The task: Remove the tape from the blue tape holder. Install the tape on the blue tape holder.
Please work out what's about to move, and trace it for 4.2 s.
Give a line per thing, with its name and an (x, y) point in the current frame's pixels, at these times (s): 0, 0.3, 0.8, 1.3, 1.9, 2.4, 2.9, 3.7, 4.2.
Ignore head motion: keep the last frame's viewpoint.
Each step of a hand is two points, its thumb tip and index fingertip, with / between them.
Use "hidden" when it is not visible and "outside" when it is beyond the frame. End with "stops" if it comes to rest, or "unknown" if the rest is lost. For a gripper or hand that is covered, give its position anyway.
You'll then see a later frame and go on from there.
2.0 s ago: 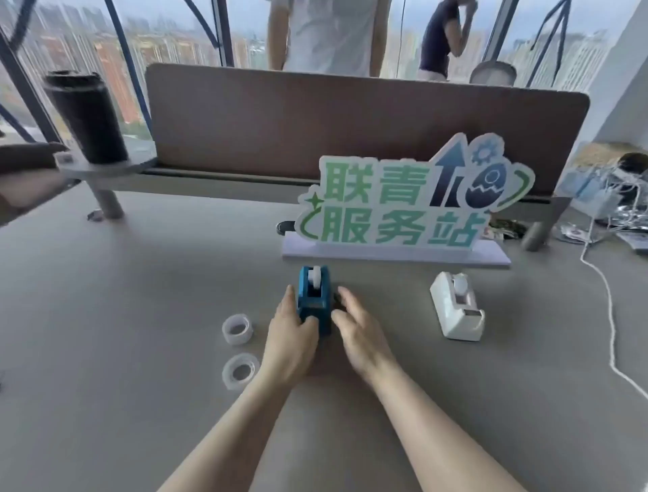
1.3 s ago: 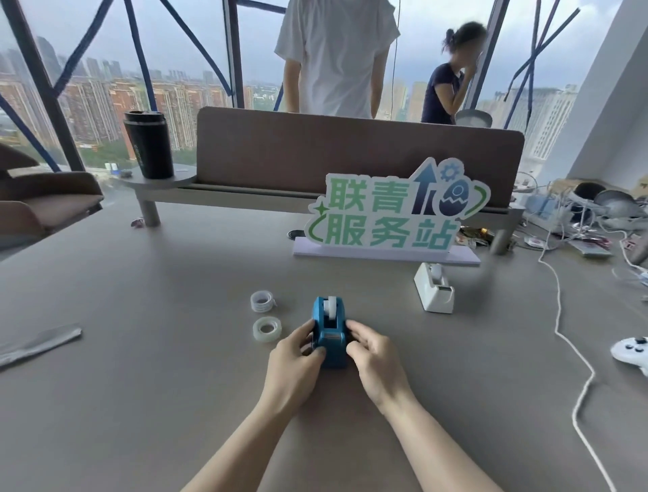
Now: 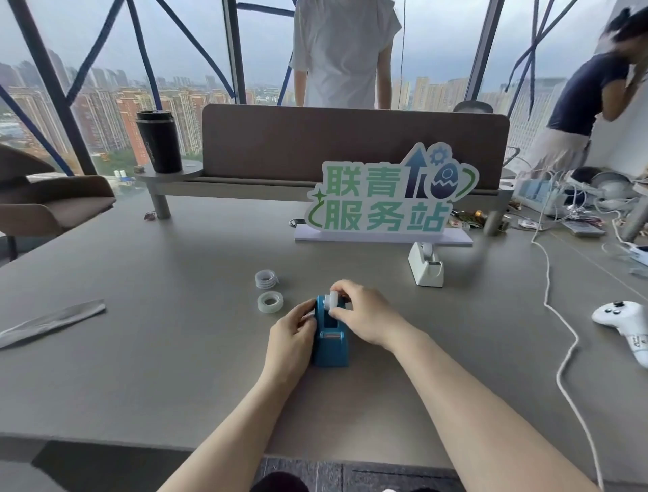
thin clear tape roll: (333, 300) (327, 296) (316, 287) (252, 327) stops
yellowish clear tape roll: (270, 301) (270, 301) (270, 301) (270, 301) (265, 305) (305, 266) (326, 266) (334, 272) (332, 279)
white plastic tape hub: (327, 301) (322, 298) (308, 292) (235, 295) (234, 298) (286, 271) (319, 268) (329, 273) (328, 280)
left hand: (312, 322)/(326, 299) (317, 309)/(315, 291) (308, 299)/(307, 292) (237, 298)/(232, 300) (237, 300)/(234, 299) (289, 279)/(287, 272) (322, 274)/(322, 265) (333, 283)/(334, 271) (327, 286)/(329, 277)
right hand: (330, 310)/(330, 295) (326, 307)/(324, 285) (318, 297)/(314, 278) (256, 335)/(262, 320) (268, 311)/(271, 308) (303, 264)/(298, 255) (322, 271)/(319, 258) (331, 281)/(331, 266) (325, 285)/(325, 273)

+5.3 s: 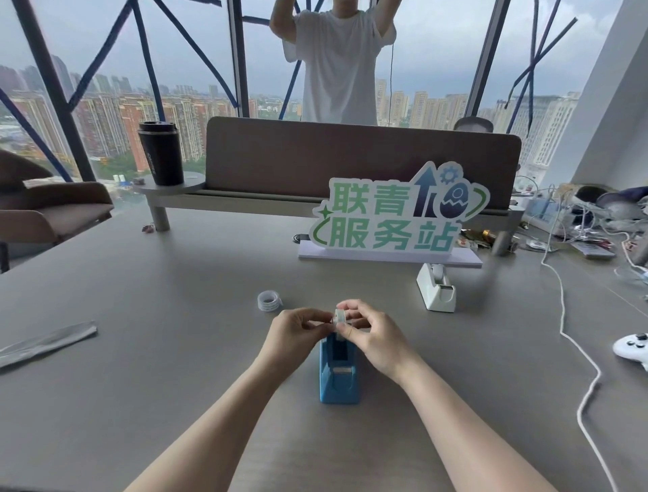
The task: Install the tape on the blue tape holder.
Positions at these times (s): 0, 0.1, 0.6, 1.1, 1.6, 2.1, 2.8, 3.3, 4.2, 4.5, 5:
yellowish clear tape roll: (339, 319) (339, 320) (340, 336) stops
left hand: (331, 326)/(331, 318) (327, 327)/(330, 318) (323, 332)/(331, 322) (322, 332)/(332, 325) (321, 333)/(334, 325) (324, 339)/(339, 321) (326, 337)/(339, 316) (323, 343)/(339, 318) (310, 370)/(331, 332) (310, 379)/(331, 344) (311, 380)/(328, 348)
right hand: (335, 323)/(336, 311) (336, 321)/(335, 311) (340, 320)/(338, 325) (341, 341)/(339, 321) (343, 327)/(339, 327) (344, 337)/(343, 329) (347, 334)/(349, 338) (350, 332)/(340, 332) (354, 368)/(347, 375) (351, 395)/(343, 399) (360, 402)/(349, 403)

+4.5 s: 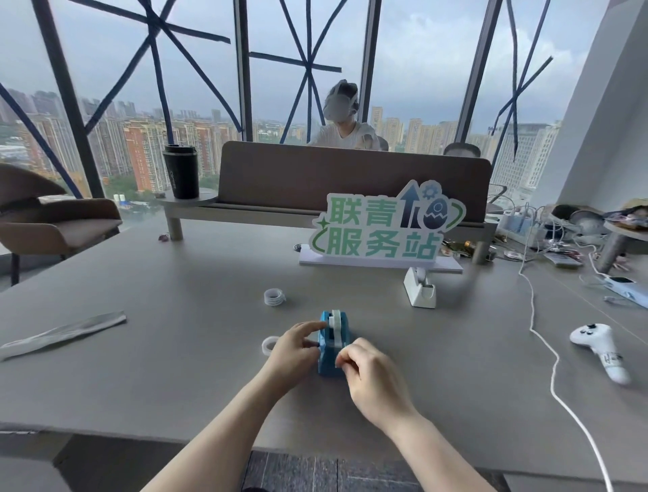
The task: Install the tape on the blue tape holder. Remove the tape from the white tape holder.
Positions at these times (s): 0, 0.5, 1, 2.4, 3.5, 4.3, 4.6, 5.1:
blue tape dispenser: (333, 345) (333, 345) (335, 344) (337, 284) stops
white tape dispenser: (420, 288) (420, 288) (420, 288) (420, 288) (414, 293) (357, 340) (356, 342) (355, 347)
yellowish clear tape roll: (336, 323) (336, 321) (336, 322) (339, 270) stops
wide white tape roll: (420, 273) (420, 273) (420, 273) (420, 273) (414, 278) (358, 319) stops
left hand: (311, 353)/(328, 325) (311, 355)/(326, 330) (319, 367)/(321, 338) (319, 289)/(326, 271) (409, 307)/(413, 301) (351, 359)/(364, 333) (349, 356)/(361, 337) (339, 344)/(352, 323)
right hand: (344, 364)/(338, 366) (351, 370)/(342, 371) (352, 357)/(347, 336) (362, 293)/(361, 276) (422, 313)/(417, 287) (366, 364)/(366, 337) (365, 352)/(357, 332) (357, 330)/(350, 315)

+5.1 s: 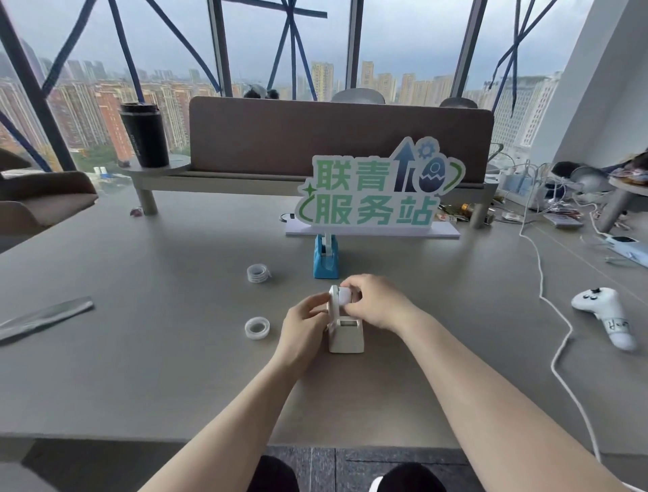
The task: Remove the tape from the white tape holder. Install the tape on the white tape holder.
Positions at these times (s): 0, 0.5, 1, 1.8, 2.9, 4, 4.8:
white patterned tape roll: (258, 273) (258, 273) (258, 273) (258, 273) (249, 277) (334, 264) (343, 272)
wide white tape roll: (343, 295) (344, 285) (342, 286) (309, 268) (266, 332) stops
thin white spindle: hidden (334, 288) (333, 288) (289, 269) (236, 286) (324, 268) hidden
left hand: (327, 324)/(341, 301) (329, 295)/(333, 291) (335, 291)/(335, 286) (289, 274)/(289, 276) (238, 289)/(237, 285) (328, 273)/(328, 262) (334, 281)/(336, 264)
right hand: (348, 307)/(340, 291) (344, 294)/(339, 275) (338, 300)/(347, 286) (307, 274)/(313, 273) (248, 275)/(255, 278) (329, 272)/(331, 253) (342, 279)/(345, 275)

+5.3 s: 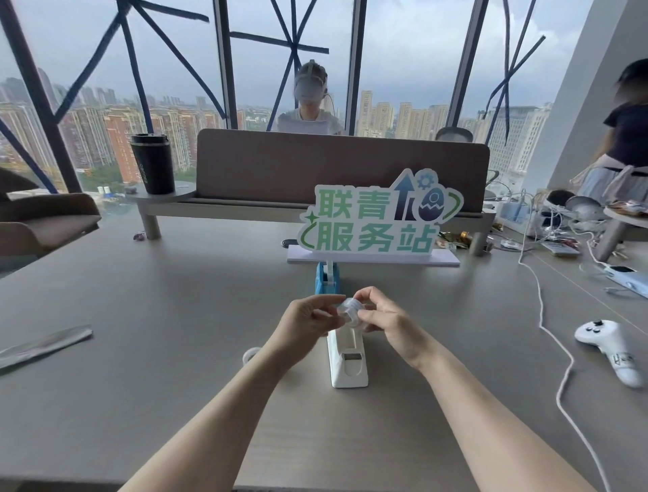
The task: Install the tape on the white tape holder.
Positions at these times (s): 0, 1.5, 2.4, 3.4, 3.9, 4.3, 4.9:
white patterned tape roll: (350, 310) (346, 314) (346, 321) (345, 323) stops
left hand: (344, 320)/(346, 299) (340, 327)/(337, 308) (338, 331)/(341, 310) (350, 328)/(345, 307) (338, 316)/(343, 311) (322, 320)/(339, 311) (322, 323)/(339, 315)
right hand: (358, 311)/(351, 310) (347, 311)/(346, 307) (344, 317)/(342, 316) (348, 317)/(345, 313) (354, 307)/(350, 311) (361, 317)/(351, 311) (347, 317)/(345, 317)

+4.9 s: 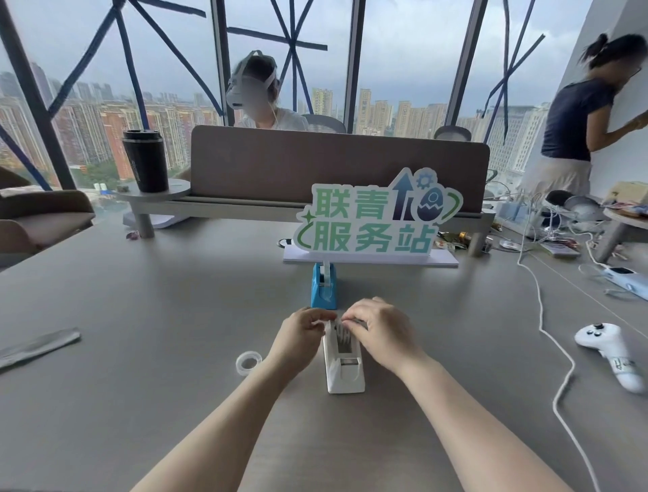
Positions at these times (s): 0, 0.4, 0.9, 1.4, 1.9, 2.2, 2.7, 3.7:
white tape dispenser: (344, 359) (344, 359) (344, 359) (344, 359) (344, 359) (344, 359) (345, 359) (381, 287)
white patterned tape roll: (343, 331) (343, 334) (343, 331) (345, 334) (346, 337) (345, 335) (346, 335) (381, 273)
left hand: (318, 327)/(335, 317) (318, 334)/(337, 319) (327, 335)/(337, 318) (317, 358)/(333, 326) (317, 370)/(332, 341) (317, 370)/(332, 346) (322, 378)/(342, 369) (374, 304)/(374, 287)
right hand: (343, 321)/(342, 320) (338, 317)/(339, 315) (342, 310)/(343, 315) (352, 342)/(355, 352) (350, 377)/(355, 382) (350, 385)/(354, 388) (371, 375)/(365, 358) (386, 305)/(390, 285)

